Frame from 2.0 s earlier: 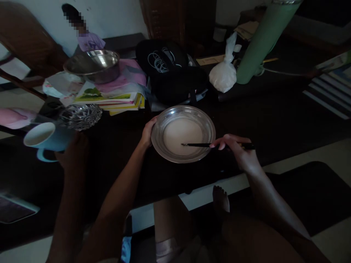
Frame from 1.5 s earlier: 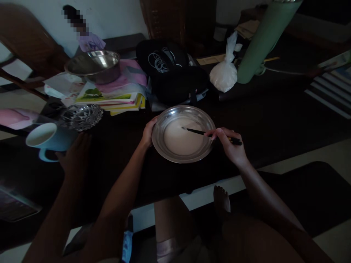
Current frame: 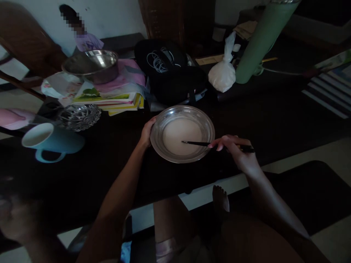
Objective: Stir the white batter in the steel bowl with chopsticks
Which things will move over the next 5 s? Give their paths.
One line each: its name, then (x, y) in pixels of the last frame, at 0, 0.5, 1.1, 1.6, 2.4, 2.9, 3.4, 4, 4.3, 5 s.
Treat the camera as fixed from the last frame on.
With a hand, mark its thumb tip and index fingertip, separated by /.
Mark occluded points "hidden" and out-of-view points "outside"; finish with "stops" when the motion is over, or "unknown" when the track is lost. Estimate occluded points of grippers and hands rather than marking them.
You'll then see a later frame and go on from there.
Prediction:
pair of black chopsticks: (217, 145) (213, 133) (211, 142) (220, 136) (208, 134) (217, 145) (212, 134) (209, 143) (207, 133) (206, 144)
right hand: (222, 137)/(219, 152) (217, 127)/(213, 140) (214, 135)/(211, 149) (225, 130)/(221, 144) (210, 131)/(206, 141) (223, 136)/(221, 151) (215, 129)/(211, 141) (212, 138)/(210, 150) (208, 131)/(203, 139) (209, 138)/(208, 150)

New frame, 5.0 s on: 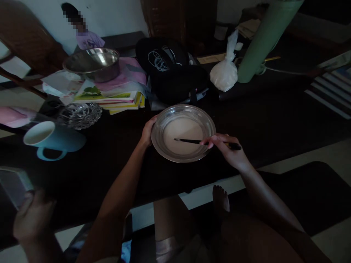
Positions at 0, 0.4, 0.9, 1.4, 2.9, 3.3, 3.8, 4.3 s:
pair of black chopsticks: (207, 143) (219, 133) (204, 141) (230, 136) (210, 134) (226, 144) (210, 134) (216, 145)
right hand: (210, 137)/(208, 149) (223, 126)/(219, 139) (204, 141)/(202, 145) (242, 121)/(234, 142) (212, 130)/(212, 140) (232, 127)/(233, 146) (212, 129)/(210, 139) (219, 133)/(219, 149)

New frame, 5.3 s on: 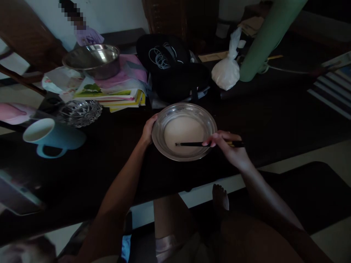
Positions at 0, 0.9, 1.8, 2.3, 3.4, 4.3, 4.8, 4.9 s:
pair of black chopsticks: (210, 144) (214, 146) (220, 145) (214, 131) (227, 140) (230, 143) (209, 134) (218, 134)
right hand: (213, 134)/(211, 149) (217, 135)/(216, 149) (220, 137)/(220, 150) (214, 127)/(211, 135) (235, 128)/(225, 143) (241, 125)/(234, 145) (208, 134)/(207, 137) (220, 128)/(214, 136)

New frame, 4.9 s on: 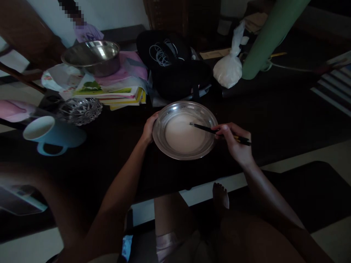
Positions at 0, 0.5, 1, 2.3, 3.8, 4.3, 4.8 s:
pair of black chopsticks: (220, 133) (213, 140) (228, 134) (226, 130) (208, 129) (239, 132) (210, 131)
right hand: (222, 126)/(216, 134) (215, 142)/(224, 134) (245, 122)/(237, 126) (240, 122)/(230, 128) (216, 129)/(209, 131) (254, 116)/(241, 130) (218, 126)/(211, 131)

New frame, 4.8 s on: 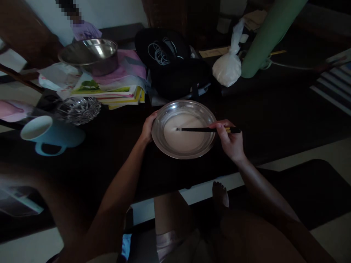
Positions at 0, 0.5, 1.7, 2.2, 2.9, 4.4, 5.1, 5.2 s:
pair of black chopsticks: (209, 130) (226, 136) (203, 136) (233, 132) (216, 127) (220, 140) (228, 134) (222, 137)
right hand: (217, 125)/(210, 130) (241, 119)/(231, 132) (211, 133)/(204, 137) (248, 122)/(234, 132) (224, 124)/(216, 128) (232, 130)/(222, 138) (243, 123)/(231, 133) (236, 127)/(226, 136)

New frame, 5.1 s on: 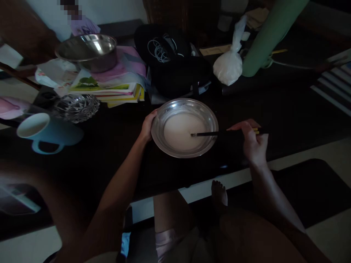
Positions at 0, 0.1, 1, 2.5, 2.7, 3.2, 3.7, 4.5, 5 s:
pair of black chopsticks: (228, 133) (222, 136) (215, 138) (229, 130) (222, 137) (217, 125) (208, 136) (235, 136) (208, 126)
right hand: (243, 123)/(231, 132) (236, 126)/(226, 135) (227, 129)/(218, 136) (245, 123)/(232, 130) (235, 128)/(224, 135) (228, 119)/(218, 127) (219, 128)/(211, 135) (243, 128)/(231, 136) (214, 125)/(207, 128)

